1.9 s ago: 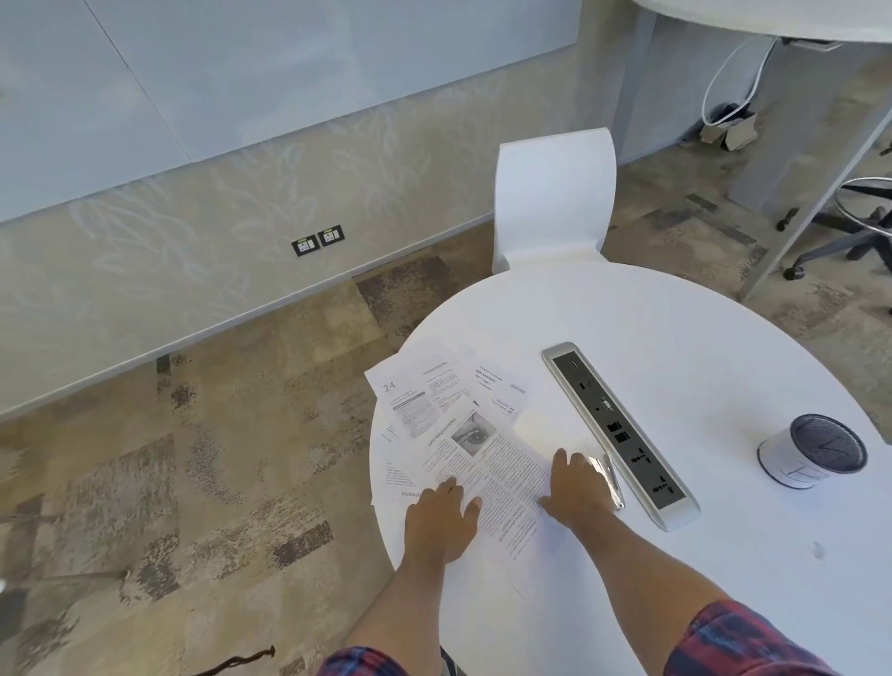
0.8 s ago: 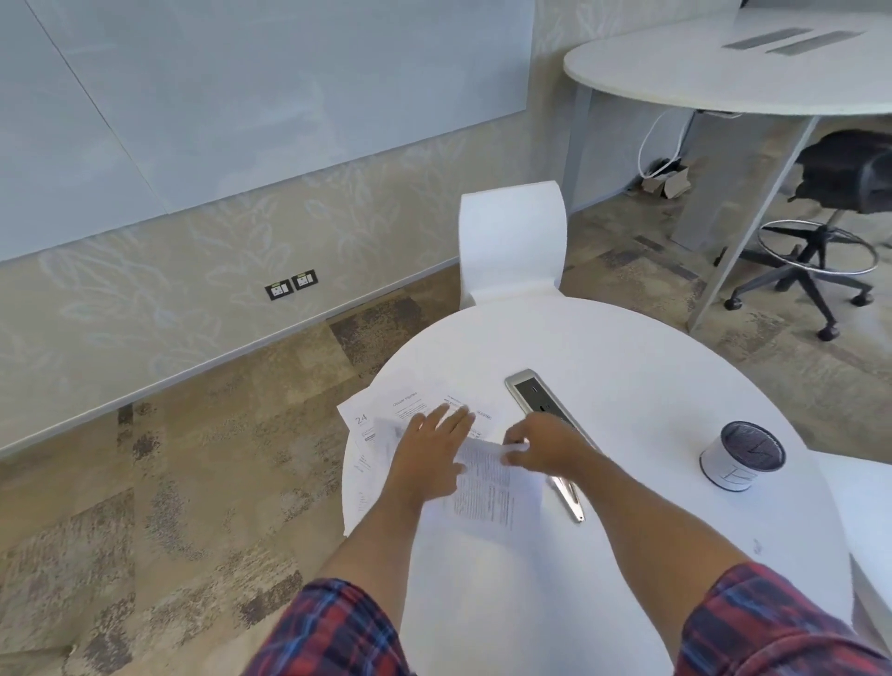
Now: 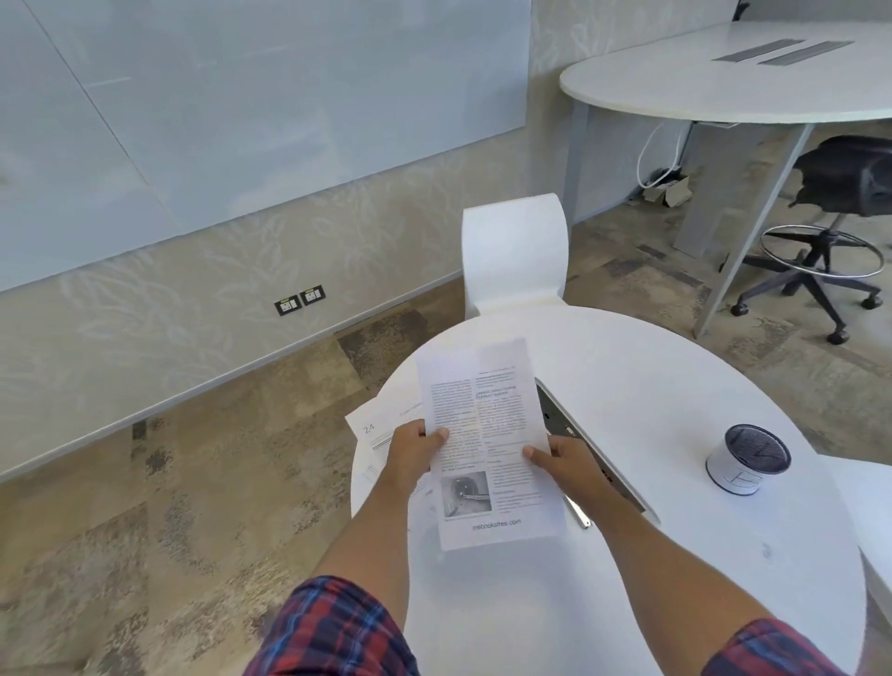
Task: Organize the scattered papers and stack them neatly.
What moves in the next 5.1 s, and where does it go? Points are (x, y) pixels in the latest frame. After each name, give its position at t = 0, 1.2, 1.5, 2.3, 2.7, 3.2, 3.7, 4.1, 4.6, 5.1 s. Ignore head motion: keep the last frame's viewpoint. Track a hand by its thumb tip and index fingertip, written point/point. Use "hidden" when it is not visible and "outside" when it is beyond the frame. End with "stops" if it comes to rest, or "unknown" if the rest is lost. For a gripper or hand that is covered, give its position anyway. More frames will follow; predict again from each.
printed sheet with one square photo: (488, 443) (486, 478) (481, 476) (489, 479) (514, 468) (538, 451) (568, 516) hidden hidden hidden
printed sheet headed 24: (392, 424) (396, 437) (395, 436) (397, 432) (400, 410) (461, 446) (495, 477) (515, 478) (537, 486) (536, 488)
text-only printed sheet: (375, 429) (375, 429) (375, 429) (375, 429) (375, 429) (375, 429) (375, 429) (375, 429) (408, 439) (410, 431)
left hand: (446, 435)/(447, 438) (387, 457)/(369, 442) (397, 462)/(372, 434) (367, 445)/(364, 447) (364, 414)/(371, 416) (431, 440)/(427, 447) (462, 461)/(456, 449) (472, 463)/(470, 463) (433, 519)/(427, 505) (426, 506)/(428, 478)
right hand: (523, 453)/(518, 456) (521, 486)/(523, 502) (516, 482)/(520, 500) (522, 485)/(528, 505) (546, 476)/(547, 494) (549, 466)/(544, 474) (557, 447)/(529, 458) (536, 491)/(536, 476) (561, 498)/(560, 487) (560, 501)/(557, 490)

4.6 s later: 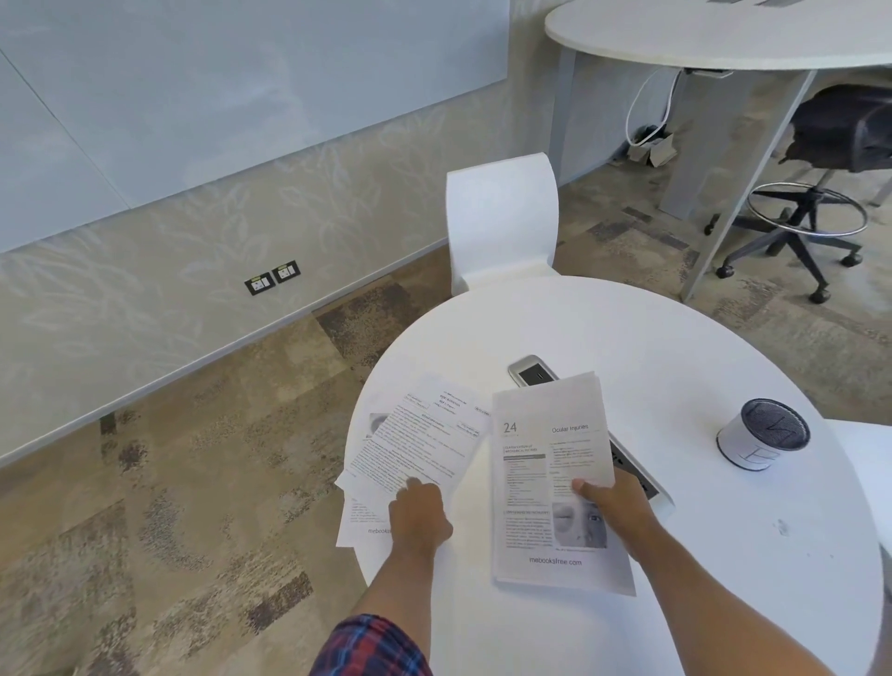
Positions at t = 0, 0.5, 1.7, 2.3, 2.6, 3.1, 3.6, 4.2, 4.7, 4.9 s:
printed sheet headed 24: (555, 484) (553, 486) (564, 460) hidden hidden hidden hidden hidden hidden hidden
text-only printed sheet: (414, 447) (415, 439) (516, 413) (549, 451) (555, 483) (545, 491) (547, 491) (593, 573) hidden hidden
printed sheet with two round pictures: (368, 516) (368, 516) (368, 516) (368, 516) (368, 516) (399, 469) (463, 448) (533, 451) (529, 412) (531, 413)
left hand: (437, 516)/(429, 500) (428, 502)/(429, 471) (537, 466)/(530, 475) (560, 484)/(565, 491) (474, 498)/(459, 482) (436, 534)/(421, 486) (502, 465)/(499, 440) (570, 506)/(574, 493) (491, 406)/(472, 390) (495, 418)/(491, 400)
right hand: (574, 487)/(572, 475) (573, 490)/(569, 478) (564, 482)/(556, 471) (556, 464)/(549, 458) (571, 481)/(563, 473) (568, 488)/(561, 477) (560, 483)/(551, 469) (557, 457)/(549, 448) (560, 437)/(551, 424) (558, 433)/(552, 416)

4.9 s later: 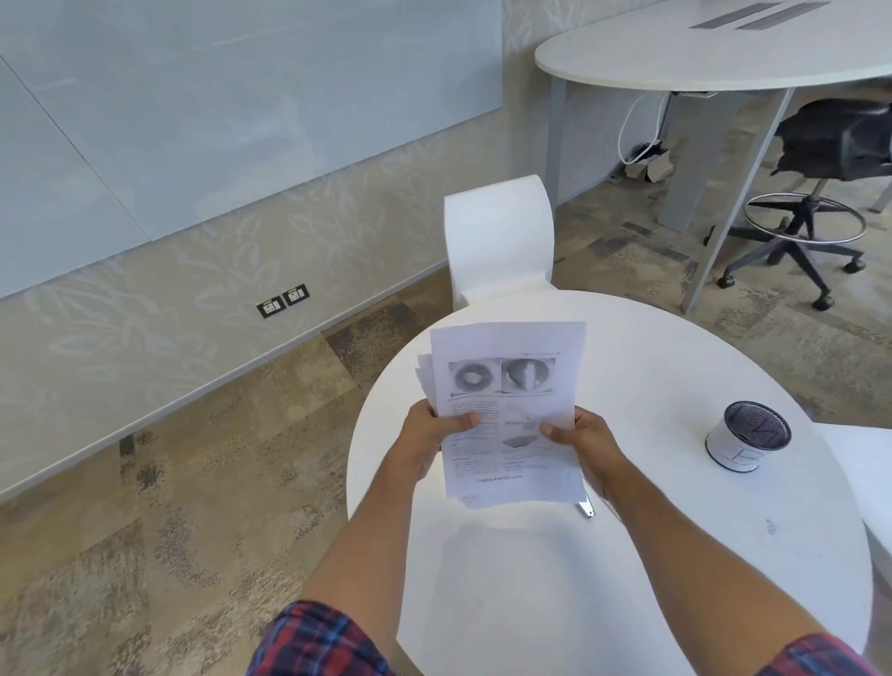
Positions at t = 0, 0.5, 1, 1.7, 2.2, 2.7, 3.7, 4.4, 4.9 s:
printed sheet with two round pictures: (509, 414) (505, 450) (509, 455) (509, 453) (512, 448) (506, 454) (510, 451) (500, 468) (499, 491)
left hand: (480, 422)/(477, 406) (487, 461)/(477, 438) (485, 458)/(477, 443) (418, 396)/(464, 406) (425, 387)/(471, 404) (483, 430)/(479, 418) (452, 401)/(453, 396) (451, 408)/(467, 419) (439, 401)/(448, 413)
right hand: (542, 436)/(536, 419) (526, 457)/(524, 437) (534, 462)/(532, 435) (533, 462)/(534, 431) (527, 446)/(532, 428) (525, 463)/(526, 437) (529, 447)/(529, 429) (520, 450)/(520, 430) (516, 475)/(516, 455)

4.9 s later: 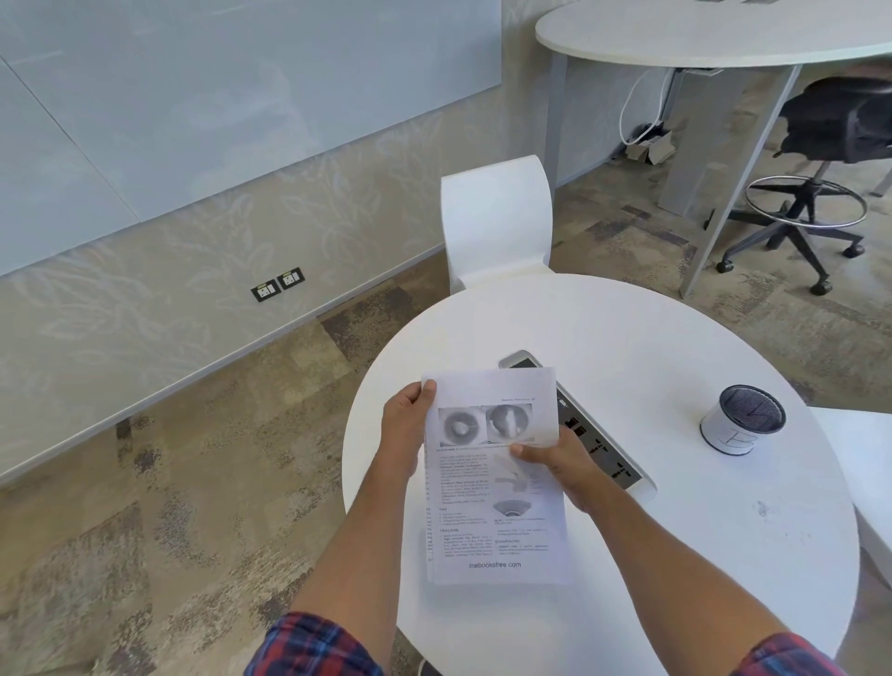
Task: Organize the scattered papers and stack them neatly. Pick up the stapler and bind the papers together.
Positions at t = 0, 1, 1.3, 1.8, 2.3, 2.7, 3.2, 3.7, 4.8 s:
printed sheet with two round pictures: (493, 474) (467, 496) (468, 494) (466, 489) (484, 428) (491, 423) (493, 420) (489, 424) (485, 426)
small silver and white stapler: hidden (557, 462) (561, 458) (563, 390) (557, 401) (570, 418) stops
left hand: (434, 384)/(442, 397) (438, 410)/(443, 410) (441, 412)/(448, 413) (444, 406)/(448, 407) (430, 377)/(438, 378) (441, 389)/(450, 379) (423, 381)/(438, 374) (430, 372)/(439, 372) (462, 424)/(455, 405)
right hand: (510, 458)/(511, 439) (559, 473)/(571, 474) (575, 470)/(577, 475) (553, 413)/(558, 407) (517, 413)/(541, 411) (534, 417)/(553, 424) (538, 411)/(550, 417) (538, 424)/(563, 426) (533, 425)/(548, 428)

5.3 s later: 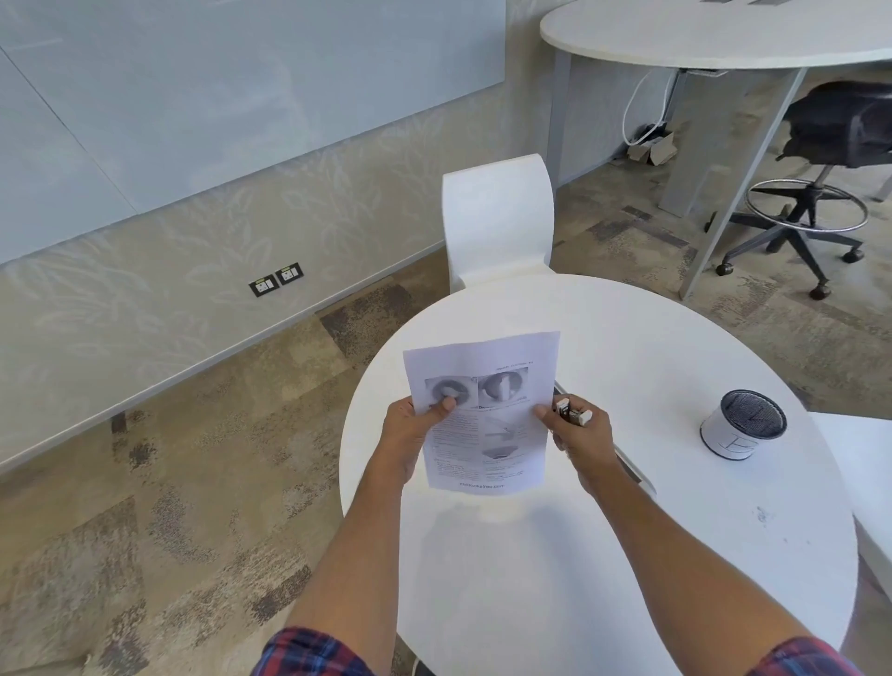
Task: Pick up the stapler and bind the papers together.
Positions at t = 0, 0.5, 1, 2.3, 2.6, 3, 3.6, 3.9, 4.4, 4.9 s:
printed sheet with two round pictures: (484, 414) (486, 447) (500, 427) (476, 441) (474, 444) (472, 448) (472, 442) (467, 439) stops
small silver and white stapler: (573, 413) (573, 435) (579, 424) (496, 392) (476, 392) (479, 376) stops
left hand: (457, 403)/(458, 399) (461, 420)/(462, 416) (433, 375)/(436, 370) (450, 376)/(452, 373) (448, 378)/(451, 374) (455, 383)/(459, 379) (460, 377)/(457, 372) (452, 380)/(453, 370) (455, 380)/(462, 373) (454, 381)/(463, 373)
right hand: (538, 415)/(553, 421) (540, 434)/(551, 441) (545, 421)/(567, 432) (483, 400)/(488, 353) (463, 412)/(471, 381) (468, 390)/(462, 355) (467, 387)/(470, 371) (468, 398)/(476, 367) (467, 394)/(481, 385) (473, 387)/(491, 381)

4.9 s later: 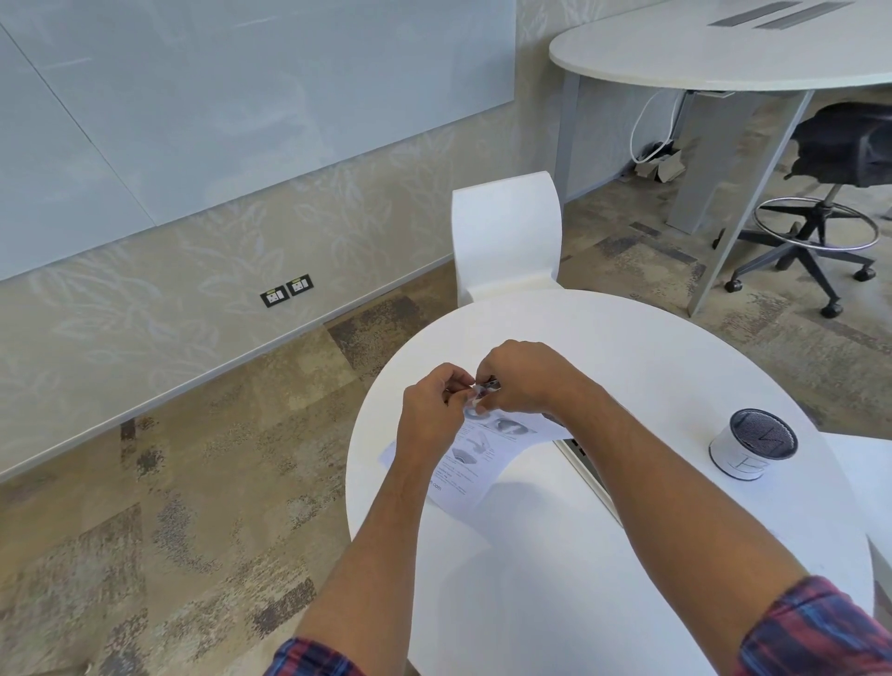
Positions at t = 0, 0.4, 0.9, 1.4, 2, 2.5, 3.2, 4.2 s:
printed sheet with two round pictures: (471, 450) (478, 453) (487, 461) (488, 468) (474, 460) (475, 454) (486, 460) (456, 506)
small silver and white stapler: (485, 387) (482, 391) (480, 400) (477, 397) (535, 369) (532, 403) (586, 429) (532, 501)
left hand: (462, 395)/(471, 387) (468, 404)/(475, 388) (503, 430)/(493, 400) (486, 413)/(483, 403) (457, 403)/(457, 405) (476, 414)/(481, 414) (437, 406)/(434, 426) (408, 544)/(413, 525)
right hand: (481, 401)/(498, 395) (484, 404)/(498, 395) (493, 407)/(504, 401) (489, 399)/(500, 395) (510, 370)/(523, 375) (497, 408)/(522, 415) (551, 412)/(568, 425) (517, 513)/(527, 522)

